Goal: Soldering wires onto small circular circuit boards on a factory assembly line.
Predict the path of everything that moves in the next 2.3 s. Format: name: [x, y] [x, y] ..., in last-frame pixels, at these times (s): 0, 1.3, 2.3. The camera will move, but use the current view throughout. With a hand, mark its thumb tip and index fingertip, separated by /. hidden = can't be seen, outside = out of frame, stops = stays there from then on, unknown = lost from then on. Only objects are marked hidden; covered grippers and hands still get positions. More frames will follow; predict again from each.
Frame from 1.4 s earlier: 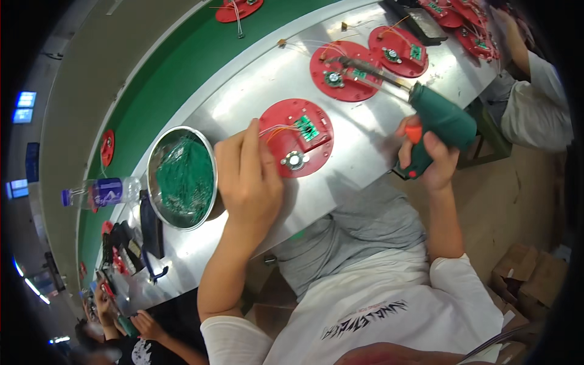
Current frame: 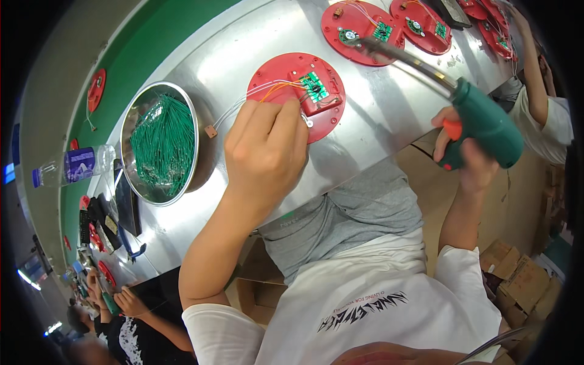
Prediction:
green soldering gun: [482, 120] [487, 100] [490, 102]
red disc with circuit board and wires: [297, 96] outside outside
left hand: [294, 116]/[297, 102] outside outside
right hand: [468, 143]/[449, 106] [478, 96]/[458, 78] [482, 99]/[464, 81]

